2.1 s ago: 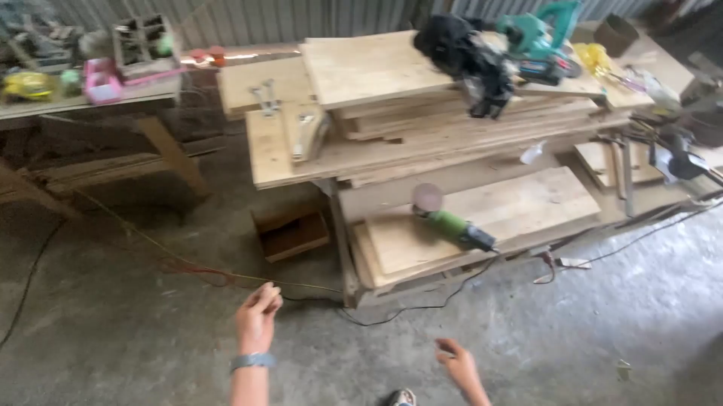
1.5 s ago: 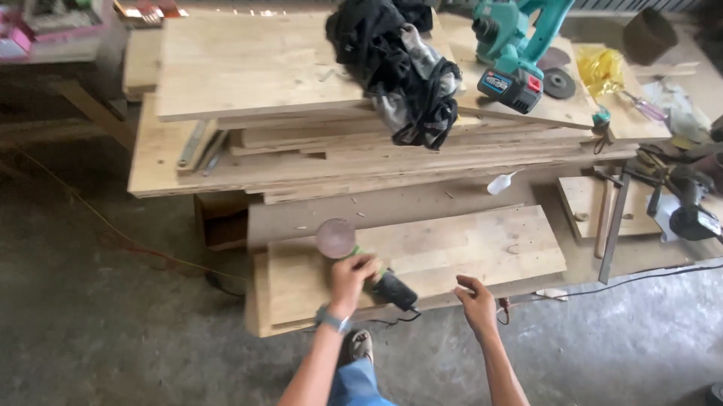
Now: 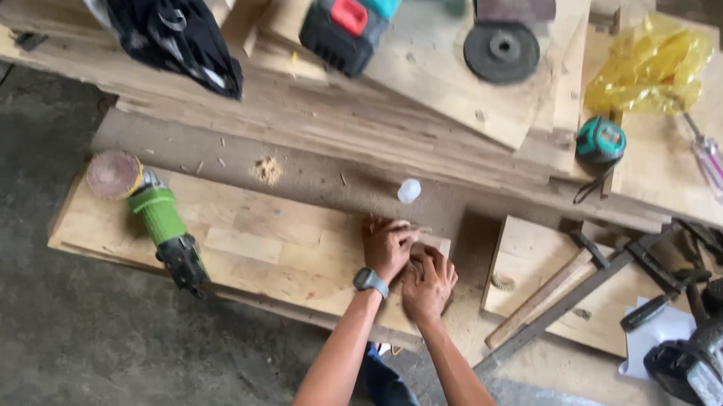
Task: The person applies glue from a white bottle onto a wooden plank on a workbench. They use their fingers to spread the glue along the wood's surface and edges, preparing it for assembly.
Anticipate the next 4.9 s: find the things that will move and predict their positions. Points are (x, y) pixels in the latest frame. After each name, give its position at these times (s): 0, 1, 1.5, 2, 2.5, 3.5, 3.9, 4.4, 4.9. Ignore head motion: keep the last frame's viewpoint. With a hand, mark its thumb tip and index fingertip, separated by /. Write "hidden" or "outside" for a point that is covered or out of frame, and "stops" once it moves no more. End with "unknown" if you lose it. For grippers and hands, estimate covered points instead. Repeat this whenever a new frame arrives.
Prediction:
left hand: (416, 236)/(419, 234) (413, 234)/(412, 235) (407, 231)/(408, 228) (414, 245)/(412, 232) (417, 253)/(419, 236) (397, 264)/(401, 238) (350, 268)/(322, 250) stops
right hand: (412, 271)/(414, 259) (410, 276)/(413, 264) (410, 278)/(413, 265) (415, 279)/(416, 267) (423, 277)/(420, 268) (425, 274)/(423, 263) (426, 270)/(414, 252) (427, 267)/(410, 249) (429, 276)/(416, 258)

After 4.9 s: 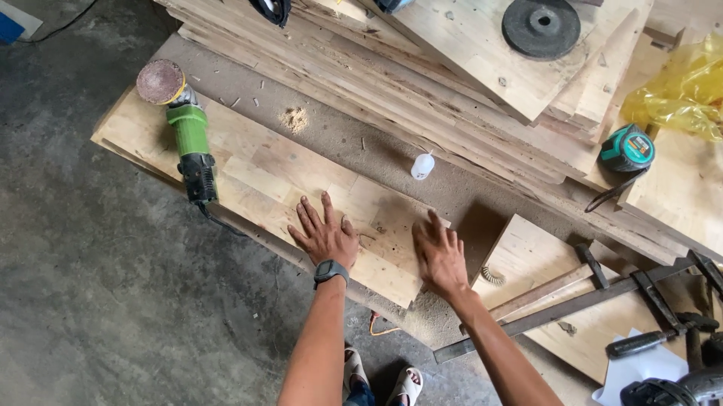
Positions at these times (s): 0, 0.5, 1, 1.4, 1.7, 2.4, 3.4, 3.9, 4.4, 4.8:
small white glue bottle: (423, 167) (423, 167) (423, 167) (423, 167) (423, 167) (423, 167) (423, 167) (423, 170) (461, 229) (452, 260)
left hand: (344, 220)/(323, 194) (344, 219)/(323, 193) (345, 218)/(324, 193) (343, 217)/(323, 194) (344, 218)/(323, 194) (343, 218)/(323, 194) (337, 198)/(340, 165) (409, 243)/(419, 207) (398, 221)/(386, 185) (355, 221)/(343, 185)
right hand: (417, 245)/(409, 227) (408, 250)/(411, 222) (407, 242)/(406, 218) (408, 240)/(405, 218) (414, 245)/(410, 225) (398, 249)/(398, 227) (425, 237)/(430, 230) (402, 180)/(428, 152) (431, 233)/(474, 229) (451, 257)/(453, 260)

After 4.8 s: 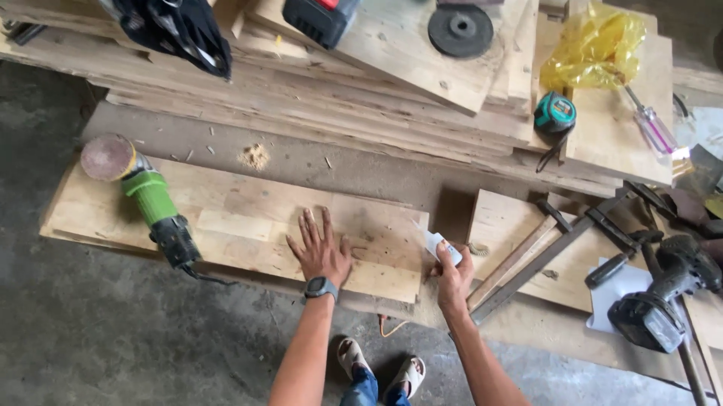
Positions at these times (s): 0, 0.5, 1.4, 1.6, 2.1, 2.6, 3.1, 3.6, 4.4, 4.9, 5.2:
small white glue bottle: (442, 248) (446, 236) (446, 229) (445, 227) (444, 225) (443, 222) (442, 220) (442, 219) (435, 290) (512, 370) (583, 378)
left hand: (345, 238)/(324, 208) (347, 237)/(326, 208) (347, 236)/(327, 209) (346, 237)/(327, 209) (348, 236)/(327, 209) (347, 235)/(327, 208) (347, 236)/(327, 208) (347, 235)/(327, 209) (395, 255)/(395, 238) (516, 333)/(519, 304) (610, 347)/(604, 316)
right hand: (440, 245)/(443, 247) (442, 229)/(448, 237) (434, 223)/(443, 230) (433, 222)/(443, 228) (430, 221)/(442, 226) (429, 219)/(441, 223) (428, 215)/(441, 220) (428, 214)/(441, 219) (444, 306)/(435, 275) (552, 354)/(544, 307) (665, 332)/(656, 307)

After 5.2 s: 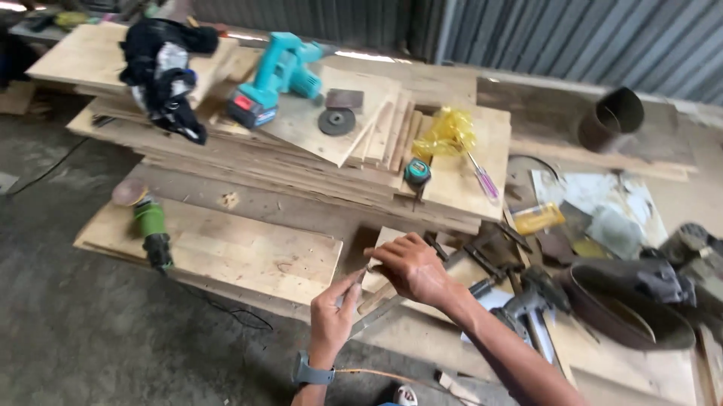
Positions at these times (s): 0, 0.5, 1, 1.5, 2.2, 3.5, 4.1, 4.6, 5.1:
small white glue bottle: (342, 307) (353, 326) (358, 352) (322, 353) (274, 353) (345, 258) (333, 251) stops
left hand: (359, 287)/(361, 270) (364, 302)/(366, 287) (358, 298)/(360, 302) (336, 318)/(344, 325) (236, 322)/(243, 324) (287, 282)/(274, 245) stops
right hand: (371, 268)/(366, 254) (383, 289)/(369, 288) (369, 306)/(355, 291) (369, 248)/(352, 259) (320, 311)/(296, 293) (348, 251)/(349, 260) (335, 244)/(338, 253) stops

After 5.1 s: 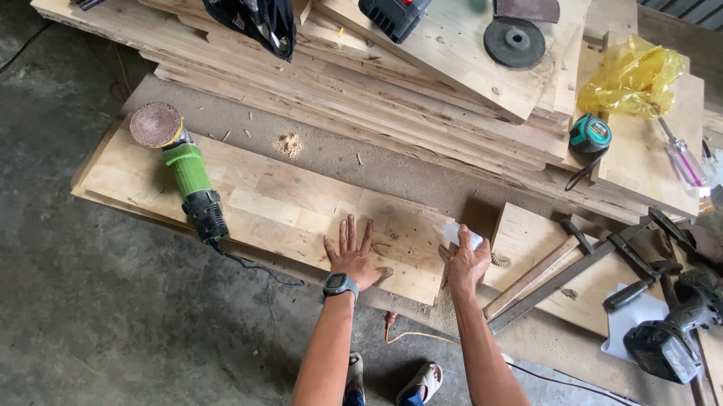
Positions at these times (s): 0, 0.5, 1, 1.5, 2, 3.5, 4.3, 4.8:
small white glue bottle: (461, 236) (461, 234) (461, 234) (461, 235) (442, 253) stops
left hand: (388, 270)/(370, 220) (390, 271)/(370, 221) (391, 271)/(370, 220) (391, 270)/(370, 220) (304, 188)/(309, 187) (409, 237)/(410, 226) (406, 226)/(405, 224) (407, 226)/(407, 225)
right hand: (464, 227)/(467, 236) (465, 225)/(467, 235) (465, 229)/(469, 237) (468, 229)/(469, 237) (431, 262)/(452, 248) (442, 265)/(454, 253) stops

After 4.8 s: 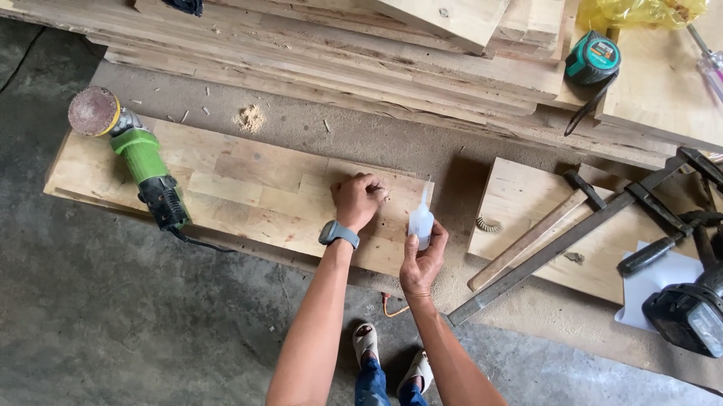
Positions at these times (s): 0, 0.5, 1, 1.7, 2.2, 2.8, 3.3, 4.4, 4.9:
small white glue bottle: (420, 224) (421, 224) (420, 225) (420, 226) (420, 224) (420, 225) (421, 225) (458, 218) (451, 211)
left hand: (383, 194)/(384, 193) (386, 193)/(383, 192) (381, 197)/(383, 196) (386, 192)/(386, 194) (386, 195)/(384, 195) (385, 196)/(387, 198) (386, 184)/(385, 188) (402, 225)/(374, 185) (402, 226)/(372, 184)
right hand: (416, 235)/(431, 221) (415, 234)/(428, 220) (413, 234)/(428, 221) (414, 235)/(429, 221) (414, 234)/(428, 220) (413, 234)/(428, 220) (413, 234)/(428, 220) (461, 208)/(462, 210) (446, 198)/(450, 207)

